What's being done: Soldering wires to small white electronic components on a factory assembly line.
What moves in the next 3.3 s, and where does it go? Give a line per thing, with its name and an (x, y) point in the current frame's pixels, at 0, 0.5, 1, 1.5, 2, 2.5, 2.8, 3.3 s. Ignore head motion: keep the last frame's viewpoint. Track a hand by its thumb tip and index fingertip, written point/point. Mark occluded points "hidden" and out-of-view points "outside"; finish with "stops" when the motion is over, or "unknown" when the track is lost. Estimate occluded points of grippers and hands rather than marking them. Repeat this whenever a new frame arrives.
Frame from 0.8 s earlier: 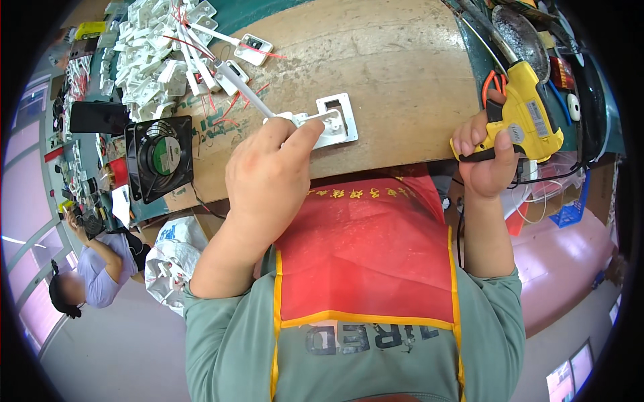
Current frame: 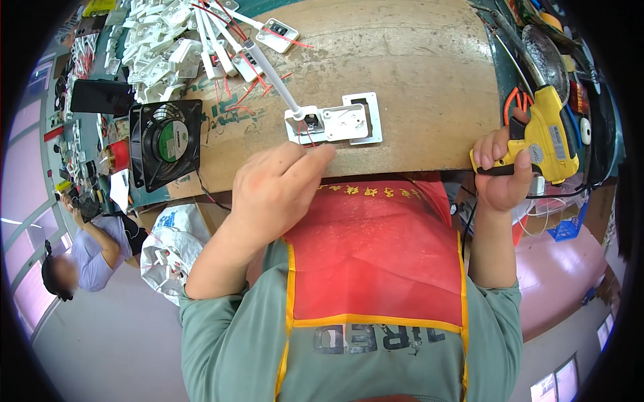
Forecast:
yellow soldering gun: (544, 135) (545, 137) (515, 171) (482, 183) stops
left hand: (315, 170)/(328, 150) (314, 158)/(325, 147) (343, 126)/(343, 119) stops

